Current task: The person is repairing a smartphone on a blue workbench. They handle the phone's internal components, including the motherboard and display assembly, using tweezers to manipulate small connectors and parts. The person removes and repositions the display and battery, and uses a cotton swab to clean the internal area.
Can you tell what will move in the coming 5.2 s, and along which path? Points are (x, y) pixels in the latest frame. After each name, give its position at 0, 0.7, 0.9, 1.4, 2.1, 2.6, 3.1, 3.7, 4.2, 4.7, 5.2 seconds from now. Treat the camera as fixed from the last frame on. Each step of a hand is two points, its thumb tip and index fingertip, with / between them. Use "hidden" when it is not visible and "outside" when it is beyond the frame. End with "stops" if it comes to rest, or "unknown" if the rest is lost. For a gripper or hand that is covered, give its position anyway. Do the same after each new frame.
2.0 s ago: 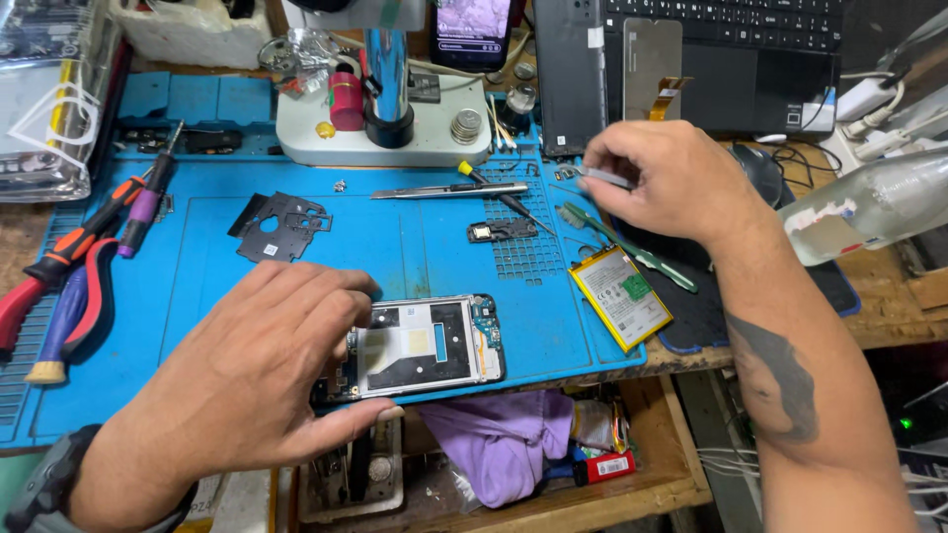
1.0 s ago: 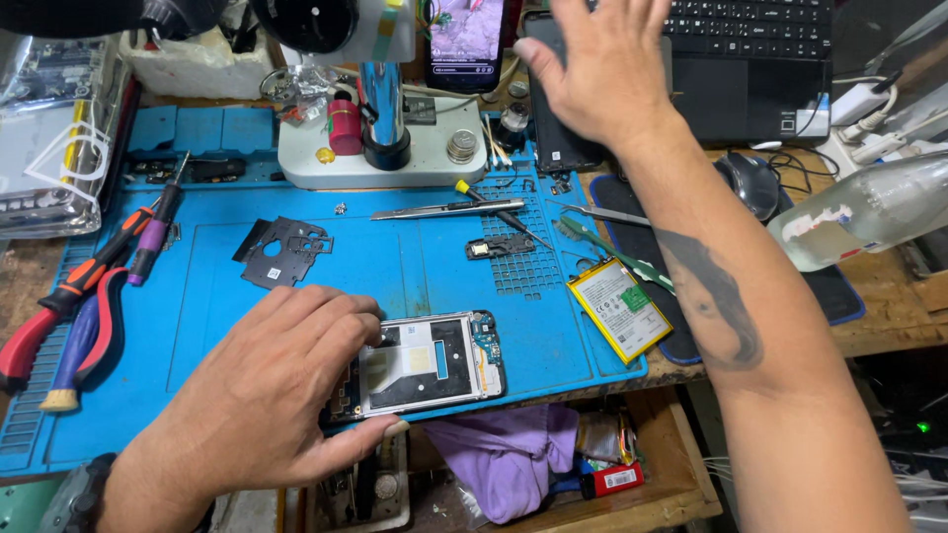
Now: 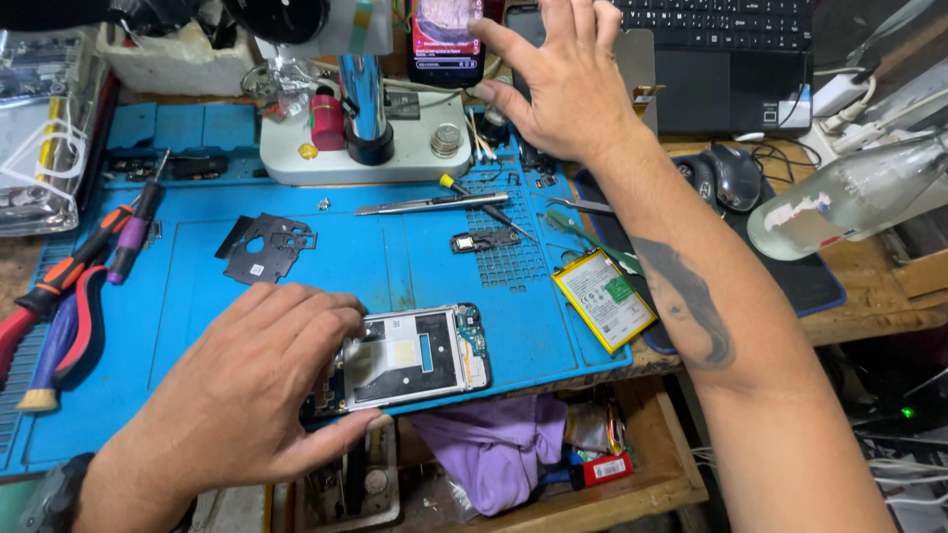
opened smartphone chassis with motherboard: (382, 360) (398, 347) (395, 344) (408, 333) (395, 261) (426, 280) (437, 262) (440, 262) (432, 266) (432, 261) (427, 257)
left hand: (376, 413)/(356, 323) (392, 403)/(339, 353) (395, 401)/(337, 354) (393, 382)/(329, 333) (422, 342)/(420, 280) (421, 380)/(397, 242) (431, 375)/(385, 241) (427, 368)/(417, 281) (424, 368)/(419, 303) (425, 373)/(419, 310) (431, 374)/(421, 302)

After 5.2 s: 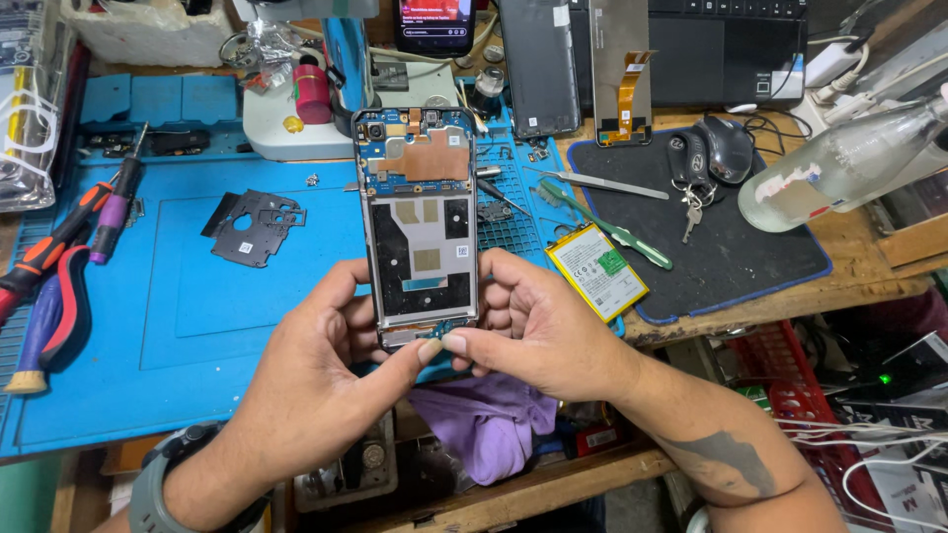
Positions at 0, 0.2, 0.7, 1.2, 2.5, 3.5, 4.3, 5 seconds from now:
opened smartphone chassis with motherboard: (419, 232) (419, 231) (402, 232) (409, 231) (416, 240) (411, 260) (391, 333) (376, 351)
left hand: (426, 349)/(414, 278) (426, 344)/(415, 281) (420, 341)/(401, 282) (424, 346)/(403, 266) (419, 372)/(444, 338) (432, 364)/(433, 338) (424, 453)/(461, 430) (449, 447)/(459, 382)
right hand: (458, 342)/(448, 299) (458, 343)/(447, 298) (454, 348)/(435, 249) (458, 341)/(440, 247) (475, 336)/(441, 251) (472, 352)/(462, 334) (493, 408)/(491, 404) (482, 367)/(489, 325)

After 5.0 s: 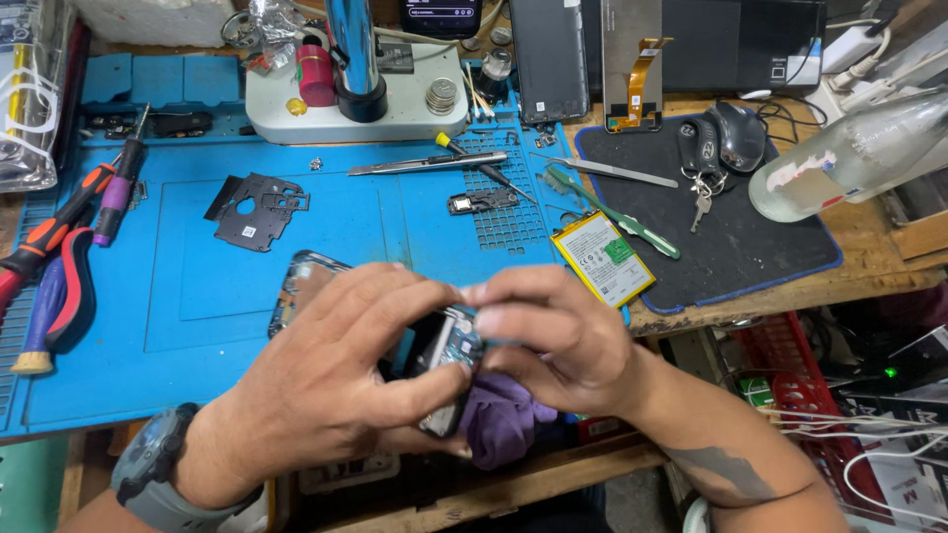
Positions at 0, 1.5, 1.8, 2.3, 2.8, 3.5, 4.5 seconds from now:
opened smartphone chassis with motherboard: (379, 338) (344, 305) (348, 309) (349, 307) (353, 310) stops
curved metal tweezers: (619, 173) (466, 286) (462, 296) (499, 302) (487, 306) (487, 306) (481, 310)
left hand: (452, 433)/(462, 369) (423, 391)/(396, 304) (417, 397)/(394, 308) (418, 403)/(394, 307) (419, 404)/(403, 306) (421, 407)/(404, 316) (423, 411)/(401, 321)
right hand: (486, 355)/(493, 313) (473, 293)/(463, 257) (464, 317)/(465, 279) (478, 305)/(502, 295) (452, 343)/(479, 327) stops

